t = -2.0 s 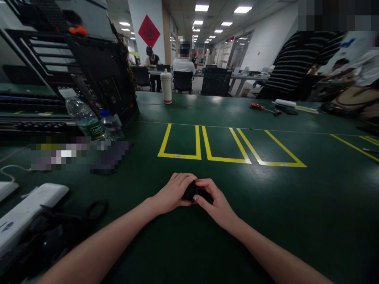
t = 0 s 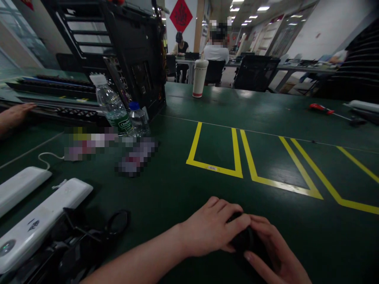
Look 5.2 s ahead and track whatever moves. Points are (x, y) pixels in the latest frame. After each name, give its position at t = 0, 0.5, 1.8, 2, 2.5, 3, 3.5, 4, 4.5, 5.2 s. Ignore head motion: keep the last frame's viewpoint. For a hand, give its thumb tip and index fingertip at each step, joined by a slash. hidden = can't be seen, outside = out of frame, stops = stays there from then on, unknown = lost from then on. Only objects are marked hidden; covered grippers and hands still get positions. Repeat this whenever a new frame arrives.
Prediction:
left hand: (238, 252)/(250, 219) (236, 254)/(258, 221) (234, 252)/(254, 223) stops
right hand: (249, 250)/(245, 226) (253, 253)/(248, 227) (256, 261)/(253, 236) (257, 258)/(254, 238) (256, 257)/(253, 237) (257, 260)/(252, 235) (257, 261)/(252, 233) (257, 259)/(251, 230) (258, 256)/(251, 229) (257, 260)/(252, 238)

